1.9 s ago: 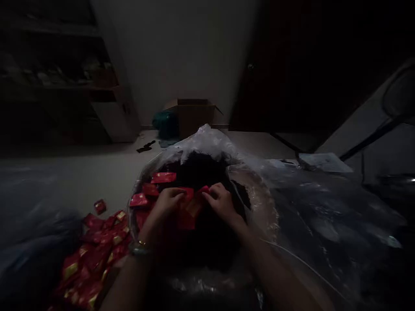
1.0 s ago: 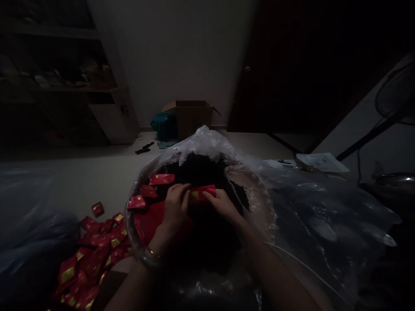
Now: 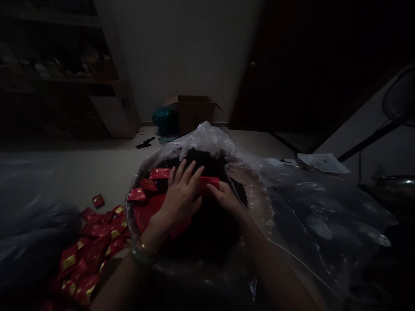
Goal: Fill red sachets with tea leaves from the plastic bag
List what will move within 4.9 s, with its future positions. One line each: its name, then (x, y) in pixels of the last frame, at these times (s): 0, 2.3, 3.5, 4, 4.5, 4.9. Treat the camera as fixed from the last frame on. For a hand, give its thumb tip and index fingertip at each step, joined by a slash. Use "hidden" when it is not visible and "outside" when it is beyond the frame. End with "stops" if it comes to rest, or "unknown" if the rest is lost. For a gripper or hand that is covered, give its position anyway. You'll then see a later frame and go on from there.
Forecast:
red sachet with gold label: (205, 184) (186, 187) (177, 188) (177, 183) (181, 181) (179, 174)
left hand: (197, 191)/(198, 170) (190, 190)/(185, 181) (178, 195)/(178, 189) (178, 191)/(178, 185) (185, 188)/(184, 182) (187, 179)/(182, 171)
right hand: (203, 184)/(198, 184) (212, 180)/(215, 172) (181, 170)/(184, 162) (200, 201)/(200, 177) (199, 204)/(205, 180) (195, 197)/(196, 180)

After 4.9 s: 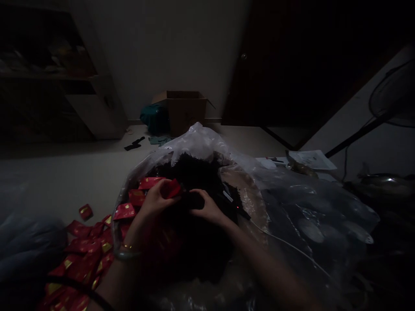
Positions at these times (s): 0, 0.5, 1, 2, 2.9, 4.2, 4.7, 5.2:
red sachet with gold label: (171, 189) (176, 193) (183, 195) (171, 199) (170, 202) (187, 213) (193, 221) (192, 220)
left hand: (180, 196)/(175, 185) (183, 203)/(178, 189) (190, 203)/(185, 183) (169, 191)/(177, 187) (165, 200)/(178, 194) (190, 205)/(186, 210) (201, 211)/(202, 213) (198, 207)/(194, 211)
right hand: (190, 211)/(190, 191) (189, 227)/(183, 202) (203, 217)/(192, 203) (201, 223)/(199, 198) (204, 206)/(201, 196) (210, 196)/(210, 188) (205, 193)/(200, 186) (198, 212)/(199, 211)

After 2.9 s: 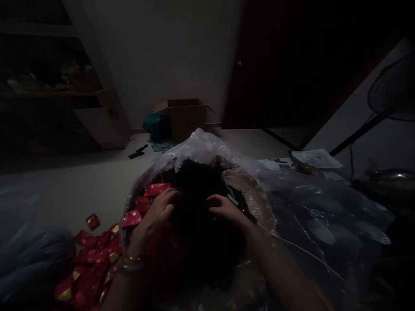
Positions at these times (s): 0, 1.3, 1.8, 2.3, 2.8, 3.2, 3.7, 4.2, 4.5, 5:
red sachet with gold label: (176, 207) (193, 217) (199, 226) (199, 224) (199, 224) (198, 224) (193, 218) (195, 216) (189, 214) (190, 216)
left hand: (171, 205)/(184, 199) (196, 209)/(192, 214) (207, 215)/(208, 217) (204, 211)/(200, 215) (204, 213)/(202, 215) (202, 214)/(198, 217) (195, 209)/(195, 215) (192, 214)/(194, 216) (184, 210)/(188, 211) (187, 210)/(192, 210)
right hand: (209, 210)/(206, 201) (214, 200)/(214, 192) (210, 197)/(204, 190) (204, 216)/(205, 215) (204, 225)/(205, 229) (209, 209)/(205, 209) (217, 219)/(217, 200) (206, 217)/(205, 199) (213, 223)/(219, 207) (208, 224)/(214, 199)

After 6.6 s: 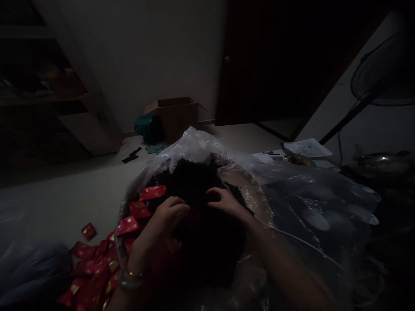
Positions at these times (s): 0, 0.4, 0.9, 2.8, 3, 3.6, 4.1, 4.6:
red sachet with gold label: (188, 219) (195, 226) (196, 224) (194, 212) (196, 214) (199, 212) (200, 216) (203, 215)
left hand: (187, 210)/(191, 211) (194, 216)/(201, 216) (196, 216)/(196, 218) unknown
right hand: (209, 204)/(205, 195) (208, 195)/(200, 186) (200, 227)/(201, 220) (209, 215)/(202, 205) (203, 225)/(195, 217) (204, 211)/(199, 214) (206, 206)/(201, 192) (205, 210)/(198, 199)

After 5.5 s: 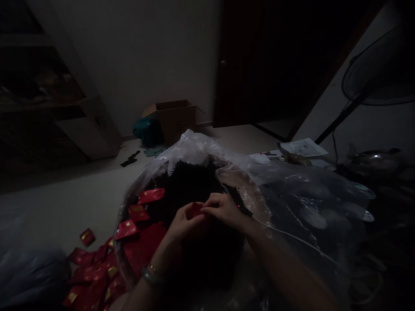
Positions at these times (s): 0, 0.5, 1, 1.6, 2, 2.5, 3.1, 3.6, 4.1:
red sachet with gold label: (198, 216) (195, 216) (196, 217) (199, 222) (200, 222) (202, 223) (202, 225) (201, 222) (201, 221)
black corded heat sealer: (237, 205) (231, 199) (231, 192) (214, 209) (214, 207) stops
left hand: (207, 215)/(206, 208) (205, 213)/(202, 209) (206, 215)/(204, 211) (214, 221)/(210, 217) (213, 222)/(208, 217) (217, 224)/(212, 217) (201, 205)/(202, 204) (210, 217)/(207, 208) (214, 223)/(210, 217)
right hand: (201, 210)/(200, 212) (228, 206)/(225, 194) (221, 193)/(219, 191) (210, 216)/(205, 212) (210, 213)/(205, 204) (209, 215)/(203, 209) (208, 215)/(203, 207) (205, 210)/(202, 208) (209, 210)/(205, 205)

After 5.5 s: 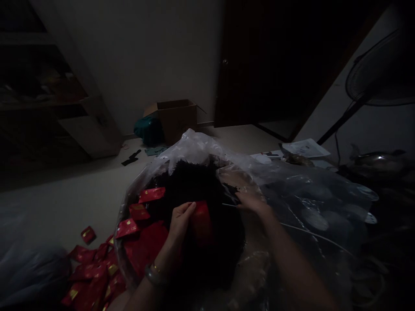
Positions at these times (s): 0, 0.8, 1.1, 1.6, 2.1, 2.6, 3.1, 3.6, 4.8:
red sachet with gold label: (201, 221) (228, 209) (102, 239) hidden hidden hidden hidden hidden hidden
red sachet with gold label: hidden hidden hidden (175, 254) (177, 231) (193, 214) (196, 217) (198, 211) (196, 208)
left hand: (198, 203)/(200, 211) (181, 196)/(185, 193) (182, 203)/(185, 196) (161, 213)/(154, 221) (173, 201)/(172, 202) (196, 219)/(196, 222) (196, 217)/(200, 217) (195, 214)/(195, 217) (200, 212)/(201, 198)
right hand: (230, 203)/(231, 201) (227, 192)/(226, 191) (209, 215)/(201, 192) (175, 275)/(177, 253) (185, 235)/(179, 237) (201, 206)/(194, 194) (199, 208)/(199, 210) (198, 214)/(202, 215) (201, 201)/(194, 209)

